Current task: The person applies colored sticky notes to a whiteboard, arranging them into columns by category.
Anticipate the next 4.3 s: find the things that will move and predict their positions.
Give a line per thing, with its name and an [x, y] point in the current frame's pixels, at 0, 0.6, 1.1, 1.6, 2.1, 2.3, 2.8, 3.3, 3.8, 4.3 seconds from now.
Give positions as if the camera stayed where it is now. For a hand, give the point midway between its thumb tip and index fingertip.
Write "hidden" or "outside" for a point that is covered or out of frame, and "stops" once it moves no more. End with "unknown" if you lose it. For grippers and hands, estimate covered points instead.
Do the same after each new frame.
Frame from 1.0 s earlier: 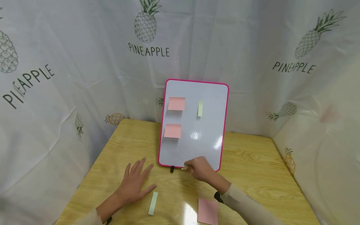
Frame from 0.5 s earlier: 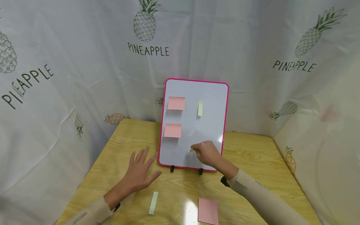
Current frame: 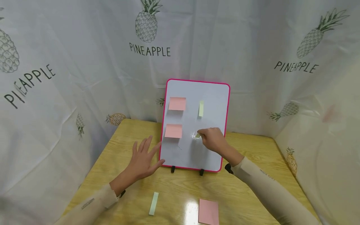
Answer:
narrow pale green sticky note: [197, 134] [199, 127] [198, 129] stops
left hand: [162, 154] [168, 146] [172, 142] [176, 136] [187, 122] [192, 119] unknown
right hand: [200, 135] [201, 126] [201, 130] [199, 137] stops

